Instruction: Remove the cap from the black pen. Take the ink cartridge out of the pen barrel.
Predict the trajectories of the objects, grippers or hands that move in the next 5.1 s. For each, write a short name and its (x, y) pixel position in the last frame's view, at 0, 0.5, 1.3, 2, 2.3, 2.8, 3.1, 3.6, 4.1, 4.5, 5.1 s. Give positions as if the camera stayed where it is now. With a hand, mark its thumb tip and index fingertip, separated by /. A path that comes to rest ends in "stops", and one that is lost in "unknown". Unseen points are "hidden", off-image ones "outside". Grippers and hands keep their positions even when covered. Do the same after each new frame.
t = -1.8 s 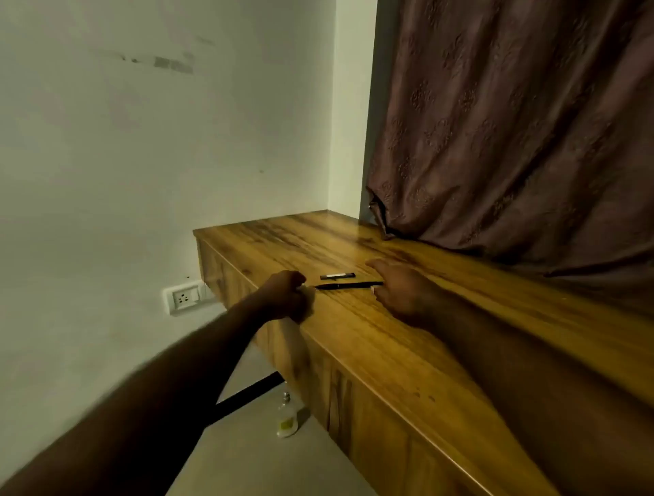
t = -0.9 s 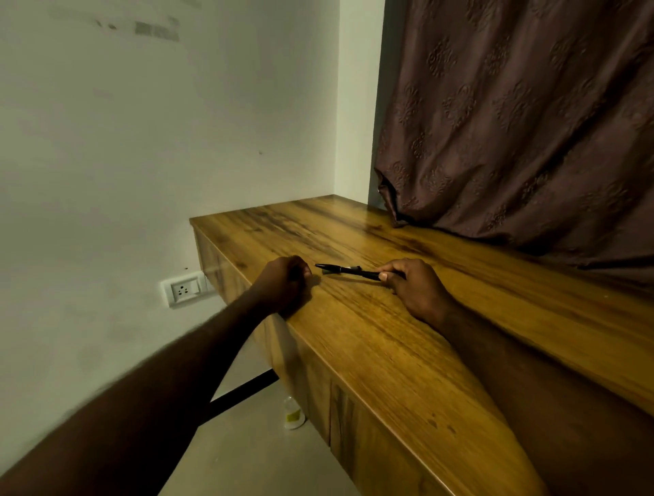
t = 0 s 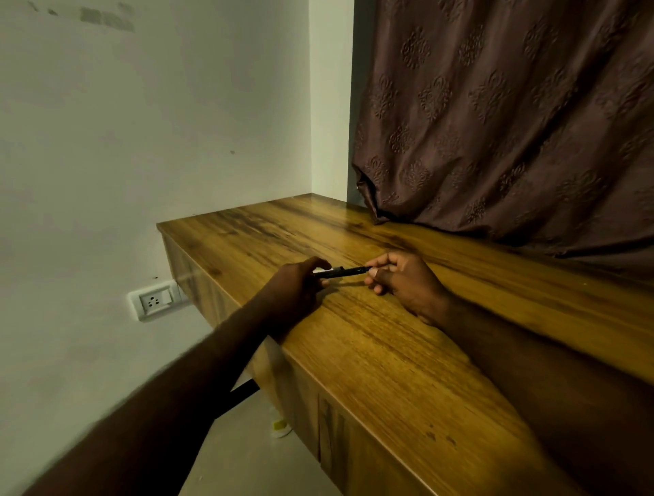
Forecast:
black pen barrel: (335, 273) (346, 278) (342, 277) (345, 281) (345, 280) (346, 281) (346, 280) stops
narrow black pen cap: (370, 269) (366, 275) (385, 271) (385, 282) (393, 276) (382, 274) (368, 265) (379, 270) (390, 274) stops
left hand: (332, 285)/(332, 273) (350, 287)/(349, 275) (345, 285)/(343, 277) (345, 285)/(344, 277) (345, 286)/(344, 277) (345, 286)/(344, 278) (345, 284)/(345, 276) (345, 282)/(344, 274) (343, 286)/(341, 278) (346, 287)/(341, 276) (344, 288)/(348, 275)
right hand: (371, 271)/(366, 267) (368, 277)/(362, 274) (388, 269)/(387, 275) (386, 280)/(384, 280) (401, 271)/(389, 270) (400, 273)/(383, 274) (382, 269)/(373, 251) (379, 257)/(367, 255) (387, 276)/(384, 261) (391, 265)/(390, 249) (366, 277)/(365, 282)

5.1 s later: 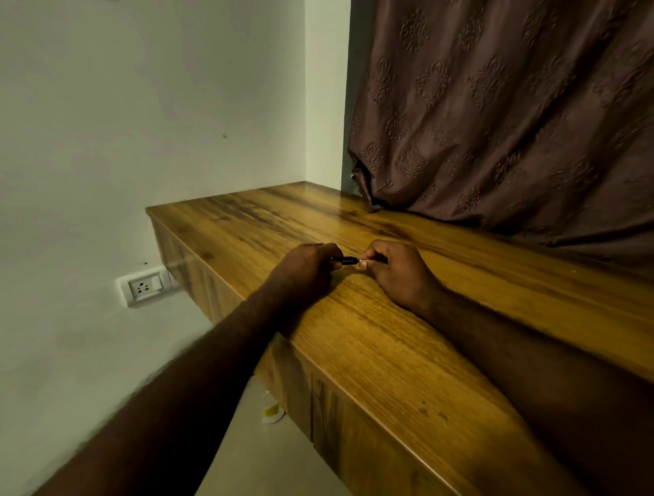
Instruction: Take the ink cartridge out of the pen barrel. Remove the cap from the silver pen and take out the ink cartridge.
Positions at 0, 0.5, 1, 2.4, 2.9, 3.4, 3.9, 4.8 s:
slim silver tube: hidden hidden hidden hidden (331, 255) (324, 256) (335, 239) (337, 247)
stubby black tube cap: hidden hidden hidden hidden (337, 254) (336, 254) (348, 236) hidden
tiny white pen plug: (361, 262) (398, 270) (398, 274) hidden hidden hidden hidden hidden
left hand: (338, 272)/(343, 259) (340, 271)/(341, 256) (344, 274)/(341, 259) (350, 267)/(345, 258) (342, 269)/(336, 272) (321, 253)/(317, 254) (330, 244)/(325, 236) (347, 274)/(334, 249)
right hand: (360, 262)/(360, 266) (398, 265)/(398, 271) (395, 270)/(395, 271) (364, 261)/(361, 270) (358, 266)/(355, 272) (365, 259)/(360, 269) (363, 247)/(357, 256) (370, 244)/(371, 256)

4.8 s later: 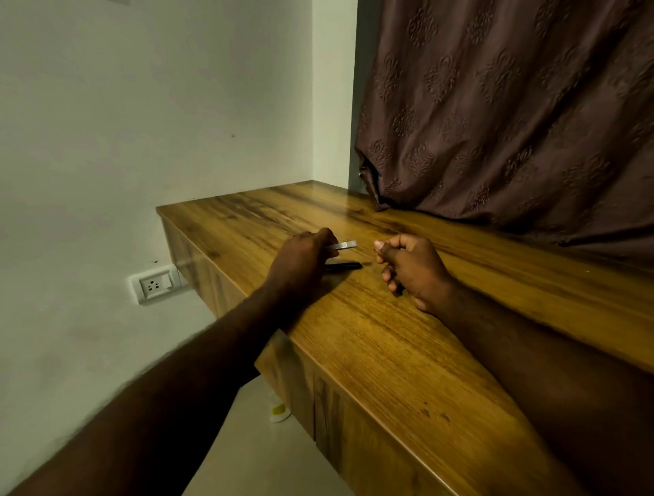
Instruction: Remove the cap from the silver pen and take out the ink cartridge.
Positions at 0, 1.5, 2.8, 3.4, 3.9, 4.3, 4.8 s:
slim silver tube: (341, 245) (346, 248) (354, 250) (352, 253) (348, 251) (345, 250) (343, 249)
left hand: (351, 272)/(339, 247) (338, 252)/(342, 241) (336, 259)/(341, 244) (349, 263)/(348, 246) (349, 264)/(344, 248) (346, 272)/(342, 247) (346, 265)/(341, 244)
right hand: (375, 242)/(376, 255) (370, 256)/(358, 262) (369, 250)/(361, 264) (366, 253)/(362, 254) (372, 244)/(365, 253) (367, 251)/(366, 253) (381, 242)/(376, 245)

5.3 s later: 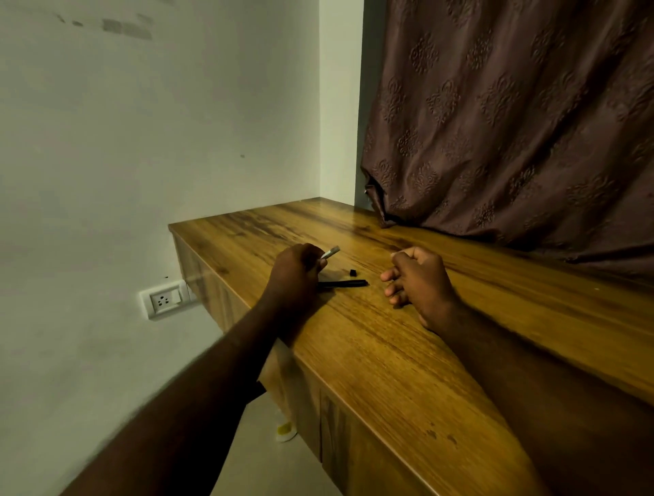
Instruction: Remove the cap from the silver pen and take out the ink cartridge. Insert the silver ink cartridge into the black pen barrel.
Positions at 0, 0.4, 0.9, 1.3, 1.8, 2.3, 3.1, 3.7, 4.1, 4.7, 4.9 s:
stubby black tube cap: (353, 273) (353, 273) (353, 273) (353, 273) (353, 273) (353, 273) (353, 273) (353, 273) (352, 268) (365, 238) (359, 242)
left hand: (324, 262)/(323, 256) (333, 284)/(328, 264) (334, 285)/(328, 266) (335, 287)/(329, 269) (338, 290)/(332, 268) (339, 288)/(331, 266) (338, 289)/(331, 269) (315, 258)/(316, 252) (319, 262)/(316, 250) (334, 257)/(334, 248) (335, 257)/(336, 247)
right hand: (395, 256)/(390, 260) (398, 256)/(395, 261) (426, 267)/(429, 274) (423, 279)/(422, 280) (423, 286)/(422, 285) (423, 287)/(421, 285) (426, 265)/(425, 271) (352, 262)/(349, 261) (350, 264)/(351, 268) (370, 237)/(360, 233) (363, 239)/(360, 237)

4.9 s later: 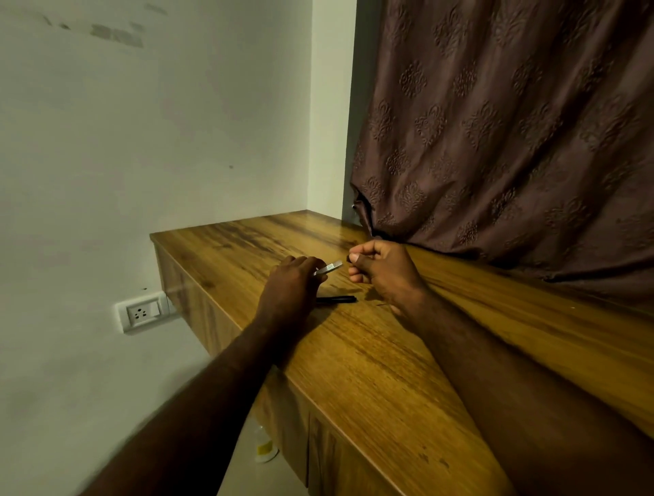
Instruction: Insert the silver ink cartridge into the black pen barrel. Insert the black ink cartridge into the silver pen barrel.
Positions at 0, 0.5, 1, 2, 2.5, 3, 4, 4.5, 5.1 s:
black pen barrel: (333, 300) (333, 300) (333, 300) (333, 300) (338, 301) (340, 301) (340, 280) (342, 284) (346, 286)
slim silver tube: (329, 268) (331, 273) (327, 273) (303, 282) hidden hidden hidden hidden hidden
stubby black tube cap: (349, 259) (348, 271) (343, 270) (321, 281) hidden hidden hidden hidden hidden
left hand: (325, 273)/(326, 263) (327, 276)/(329, 266) (328, 287)/(325, 269) (263, 261)/(266, 262) (335, 290)/(326, 282) (338, 302)/(332, 297) (331, 280)/(331, 275) (334, 283)/(336, 276) (338, 291)/(342, 280)
right hand: (353, 255)/(350, 253) (351, 267)/(347, 264) (349, 263)/(347, 261) (369, 274)/(361, 270) (415, 296)/(410, 293) (406, 301)/(403, 299) (394, 281)/(391, 284) (392, 284)/(387, 286) (378, 282)/(374, 282)

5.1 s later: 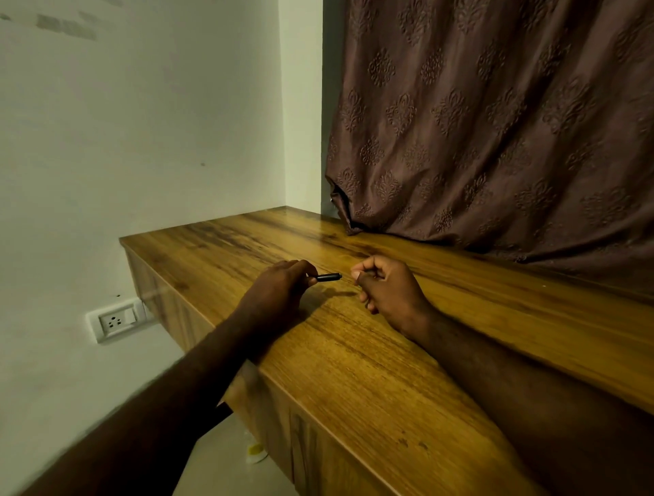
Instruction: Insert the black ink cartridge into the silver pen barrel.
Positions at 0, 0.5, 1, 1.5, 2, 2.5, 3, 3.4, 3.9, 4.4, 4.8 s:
black pen barrel: (323, 278) (326, 281) (326, 279) (316, 261) (304, 250) (295, 245) (297, 243) (298, 244) (300, 246) (301, 249) (303, 251)
left hand: (315, 283)/(319, 272) (318, 292)/(321, 276) (318, 293)/(321, 275) (312, 271)/(312, 258) (300, 264)/(307, 236) (294, 258)/(294, 232) (295, 259)/(295, 229) (297, 260)/(298, 232) (298, 262)/(299, 232) (298, 265)/(301, 235) (299, 267)/(304, 236)
right hand: (355, 272)/(352, 272) (347, 280)/(346, 280) (352, 270)/(353, 275) (354, 245)/(360, 247) (324, 230)/(328, 232) (317, 214)/(318, 217) (317, 217)/(318, 219) (319, 221)/(319, 222) (315, 229)/(316, 230) (317, 236)/(314, 236) (318, 239)/(316, 236)

